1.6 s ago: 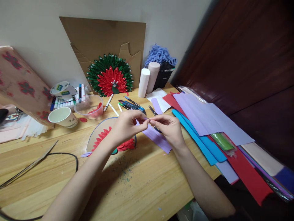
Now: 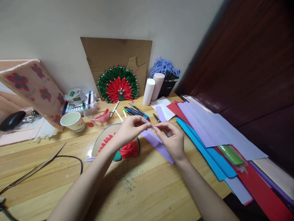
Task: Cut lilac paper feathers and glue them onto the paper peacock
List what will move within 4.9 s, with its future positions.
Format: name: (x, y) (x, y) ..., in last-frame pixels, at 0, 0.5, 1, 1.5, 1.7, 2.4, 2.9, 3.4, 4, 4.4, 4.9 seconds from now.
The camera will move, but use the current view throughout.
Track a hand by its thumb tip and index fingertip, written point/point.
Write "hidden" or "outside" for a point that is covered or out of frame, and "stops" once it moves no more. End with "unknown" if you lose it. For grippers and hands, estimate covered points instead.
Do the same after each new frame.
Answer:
small lilac paper feather: (150, 125) (152, 125) (152, 124) (152, 125) (151, 125) (152, 126) (150, 125) (153, 127) (157, 127) (155, 125) (147, 129)
left hand: (153, 124)/(151, 127) (151, 123)/(150, 126) (151, 122)/(150, 126) (152, 123)/(151, 125) (152, 123)/(151, 125) (152, 121)/(150, 120) (150, 119)/(147, 121) (156, 130)/(153, 126) (158, 129)/(158, 130) (156, 126)/(156, 125) (147, 128)/(147, 130)
right hand: (155, 129)/(155, 127) (155, 128)/(156, 124) (157, 127)/(156, 126) (157, 129)/(155, 127) (157, 130)/(155, 128) (158, 130)/(156, 130) (157, 130)/(156, 130) (158, 129)/(158, 130) (160, 130)/(159, 129) (159, 130)/(156, 127) (151, 134)/(151, 132)

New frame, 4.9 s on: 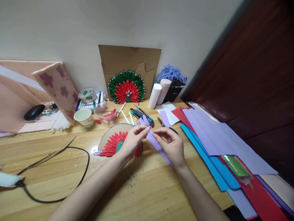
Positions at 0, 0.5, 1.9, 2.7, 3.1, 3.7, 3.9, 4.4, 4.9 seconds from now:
small lilac paper feather: (151, 130) (144, 141) (21, 191) outside outside outside outside outside outside
white hot glue gun: (7, 180) (7, 180) (7, 180) (4, 184) (4, 187) stops
left hand: (151, 129)/(151, 131) (143, 143)/(145, 143) (21, 192)/(24, 193) outside outside outside outside outside outside
right hand: (155, 134)/(155, 132) (146, 146)/(146, 144) (33, 181)/(41, 180) outside/(2, 199) outside outside/(3, 206) outside/(6, 204) stops

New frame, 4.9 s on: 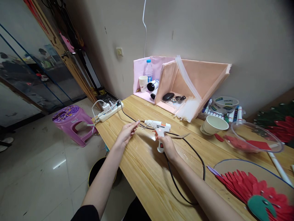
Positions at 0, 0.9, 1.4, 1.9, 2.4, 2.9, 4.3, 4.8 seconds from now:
small lilac paper feather: (139, 124) (140, 124) (140, 125) (181, 133) (227, 170) (221, 165) (219, 158) (222, 164)
white hot glue gun: (159, 130) (160, 129) (157, 123) (153, 115) (155, 118) stops
red paper peacock on cardboard semicircle: (255, 191) (255, 191) (255, 191) (255, 191) (255, 191) (275, 192) outside outside
left hand: (140, 122)/(141, 124) (141, 121)/(141, 124) (143, 125)/(141, 126) (184, 138)/(180, 135) (228, 167)/(228, 166) (223, 163)/(222, 162) (218, 157)/(217, 157) (223, 164)/(223, 164)
right hand: (158, 136)/(157, 138) (159, 135)/(157, 138) (155, 129)/(154, 129) (160, 136)/(164, 129) outside (238, 179)/(236, 178) (234, 174)/(231, 175) (239, 177)/(234, 176)

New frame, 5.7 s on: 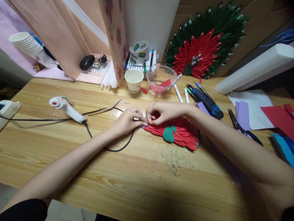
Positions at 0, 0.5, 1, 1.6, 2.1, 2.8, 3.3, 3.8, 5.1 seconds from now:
left hand: (148, 125)/(148, 124) (143, 117)/(137, 118) (143, 121)/(138, 118) (145, 121)/(143, 118) (147, 128)/(147, 125) (147, 127)/(147, 125) (148, 127)/(148, 126) (147, 124)/(147, 124) (143, 117)/(145, 117)
right hand: (154, 123)/(152, 125) (154, 123)/(152, 125) (154, 123)/(152, 125) (151, 121)/(150, 121) (181, 125)/(178, 125) (186, 137)/(183, 137) (186, 135)/(184, 134) (189, 133)/(186, 132) (196, 129)/(193, 129)

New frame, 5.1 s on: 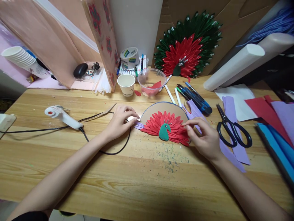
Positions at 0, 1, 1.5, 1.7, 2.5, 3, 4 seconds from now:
small lilac paper feather: (139, 124) (138, 125) (149, 106) (157, 94) (143, 119) (144, 120) (137, 132)
red paper peacock on cardboard semicircle: (165, 123) (166, 123) (182, 106) (186, 104) (175, 116) (174, 117) (169, 125)
left hand: (137, 119)/(139, 119) (139, 118)/(136, 120) (137, 111)/(140, 116) (132, 107)/(134, 116) (141, 114)/(140, 117) stops
right hand: (187, 126)/(184, 126) (193, 127)/(191, 121) (209, 118)/(211, 110) (212, 118)/(214, 112) (201, 125)/(202, 117) (199, 125)/(201, 117) (197, 128)/(194, 122)

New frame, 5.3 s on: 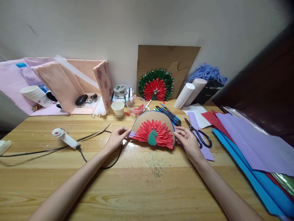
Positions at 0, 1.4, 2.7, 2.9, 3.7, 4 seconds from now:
long lilac paper strip: (177, 136) (186, 134) (168, 143) (173, 127) (183, 108) (173, 100)
left hand: (132, 131)/(131, 134) (179, 127)/(175, 130) (186, 134)/(179, 137) (182, 122)/(183, 114) (194, 121)/(190, 122) (187, 113)/(184, 113)
right hand: (174, 132)/(175, 128) (182, 130)/(182, 130) (187, 138)/(185, 137) (191, 131)/(189, 130) (197, 125)/(200, 125) (201, 133)/(205, 131)

